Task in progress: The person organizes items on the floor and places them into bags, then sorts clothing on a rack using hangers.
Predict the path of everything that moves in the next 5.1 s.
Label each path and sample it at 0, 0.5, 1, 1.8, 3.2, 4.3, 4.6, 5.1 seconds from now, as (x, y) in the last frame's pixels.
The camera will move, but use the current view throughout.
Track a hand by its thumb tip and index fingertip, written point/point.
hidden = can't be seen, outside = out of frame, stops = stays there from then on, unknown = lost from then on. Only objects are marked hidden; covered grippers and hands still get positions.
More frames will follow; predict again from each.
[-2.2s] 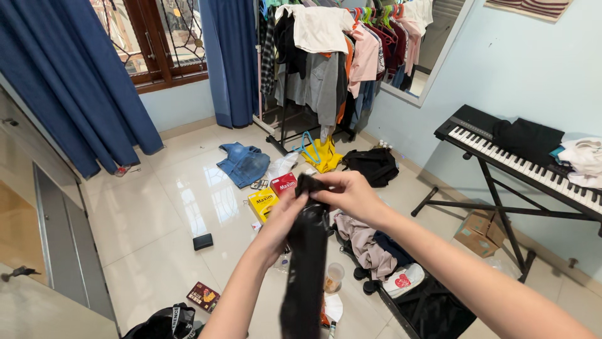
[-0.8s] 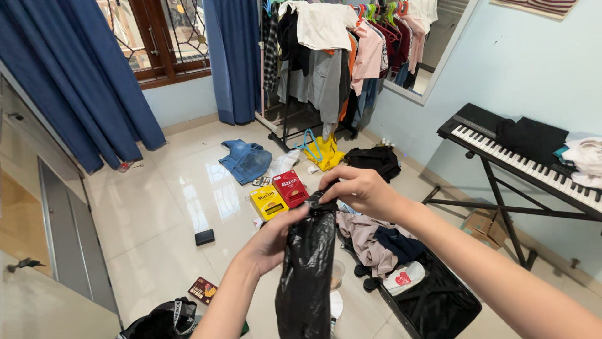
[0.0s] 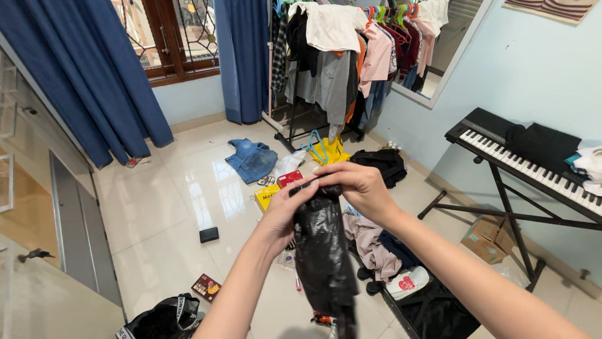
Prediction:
black plastic bag: (324, 250) (325, 242) (300, 240) (302, 241) (311, 195) (302, 209) (298, 207) (293, 189)
left hand: (314, 185)/(321, 179) (312, 192)/(315, 197) (302, 203)/(309, 201) (315, 220)/(312, 199) (304, 200)/(307, 176) (290, 211)/(290, 206) (293, 212)/(291, 206) (293, 201)/(291, 198)
right hand: (343, 185)/(320, 178) (319, 191)/(313, 174) (320, 202)/(308, 180) (329, 211)/(314, 193) (328, 212)/(318, 199) (319, 217)/(304, 206) (310, 215)/(306, 204) (300, 197)/(304, 186)

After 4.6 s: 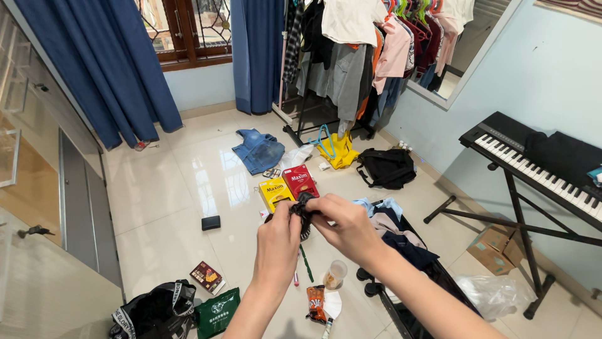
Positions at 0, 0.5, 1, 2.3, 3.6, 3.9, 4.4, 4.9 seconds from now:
black plastic bag: (302, 210) (299, 191) (293, 205) outside outside outside outside outside
left hand: (296, 214)/(295, 208) (297, 203)/(295, 199) (271, 176)/(278, 170) outside/(38, 274) outside outside outside outside
right hand: (314, 220)/(311, 208) (305, 199)/(310, 188) (302, 194)/(295, 184) (46, 332)/(3, 316) outside outside outside outside

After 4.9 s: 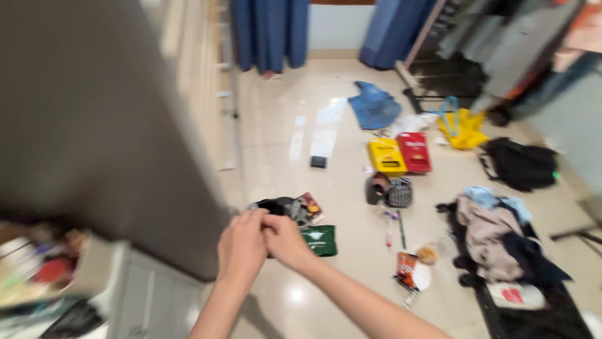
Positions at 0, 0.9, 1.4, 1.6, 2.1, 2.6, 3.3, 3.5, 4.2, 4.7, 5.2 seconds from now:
black and white striped cloth: (400, 192) (400, 192) (400, 192) (400, 192) (394, 184) (395, 175) (289, 219) (275, 215) hidden hidden hidden
left hand: (258, 226)/(264, 215) (473, 201)/(480, 196) (431, 179)/(433, 173) (403, 180)/(404, 169) (365, 175)/(367, 167) (348, 171)/(348, 165) (262, 218)/(261, 218) (255, 214)/(251, 216) (340, 144)/(339, 145) (443, 96)/(442, 96) (466, 105)/(468, 104)
right hand: (266, 229)/(255, 226) (484, 214)/(473, 200) (445, 188)/(436, 180) (426, 189)/(422, 178) (386, 194)/(393, 177) (398, 178)/(404, 173) (298, 198)/(288, 194) (283, 201)/(276, 193) (351, 148)/(339, 150) (449, 97)/(440, 96) (472, 107)/(466, 104)

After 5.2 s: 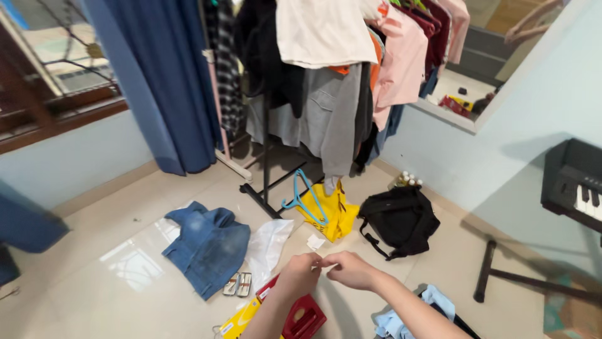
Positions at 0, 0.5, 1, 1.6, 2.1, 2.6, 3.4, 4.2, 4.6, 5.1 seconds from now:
yellow tote bag: (329, 211) (329, 211) (341, 213) (345, 217) (368, 203) (354, 253) (301, 227) (280, 226) (275, 232) (281, 242)
light blue plastic hanger: (305, 199) (305, 199) (305, 199) (305, 199) (305, 199) (305, 199) (305, 199) (305, 199) (305, 199) (286, 194)
left hand: (319, 269)/(321, 262) (358, 218)/(355, 209) (340, 215)/(341, 210) (323, 218)/(311, 208) (318, 215)/(321, 196) (301, 257)/(310, 237) (251, 244)/(242, 227) (244, 236)/(243, 236) (254, 235)/(255, 235) (263, 223)/(261, 220)
right hand: (331, 274)/(319, 265) (383, 218)/(375, 210) (355, 225)/(350, 219) (365, 211)/(364, 205) (408, 191)/(402, 183) (401, 249)/(394, 251) (360, 219)/(347, 210) (315, 218)/(307, 223) (303, 207)/(298, 207) (289, 217)/(287, 211)

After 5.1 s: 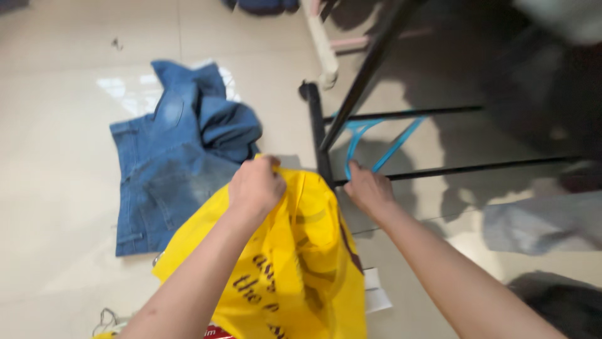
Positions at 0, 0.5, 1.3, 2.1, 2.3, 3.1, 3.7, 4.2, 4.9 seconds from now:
yellow tote bag: (277, 264) (314, 276) hidden hidden hidden hidden hidden hidden hidden
left hand: (273, 177)/(277, 163) (324, 124)/(296, 120) unknown

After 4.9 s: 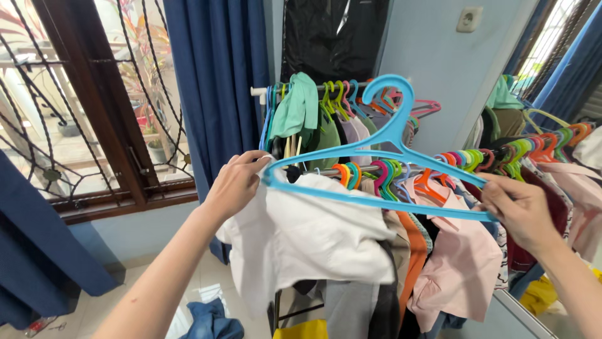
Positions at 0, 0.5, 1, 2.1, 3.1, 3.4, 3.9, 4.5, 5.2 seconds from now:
light blue plastic hanger: (384, 169) (308, 177) (270, 212) (256, 216) (234, 236) (180, 207) (194, 207) (219, 235) (241, 251)
white t-shirt: (306, 235) (220, 272) (210, 242) (201, 276) (181, 301) (181, 291) (195, 289) (183, 299) (174, 307)
left hand: (255, 177)/(270, 158) (221, 157)/(239, 137) (232, 166)/(242, 142) (235, 221)/(231, 174) (150, 214)/(146, 224) (113, 227)/(111, 228) (125, 216)/(126, 221) (139, 228)/(133, 233) (174, 223)/(170, 224)
right hand: (487, 185)/(473, 178) (392, 205)/(391, 194) (307, 243)/(303, 240) (300, 249)/(297, 253) (255, 290)/(254, 287) (297, 236)/(283, 234) (352, 212)/(307, 222) (314, 259)/(306, 255) (222, 285)/(217, 278)

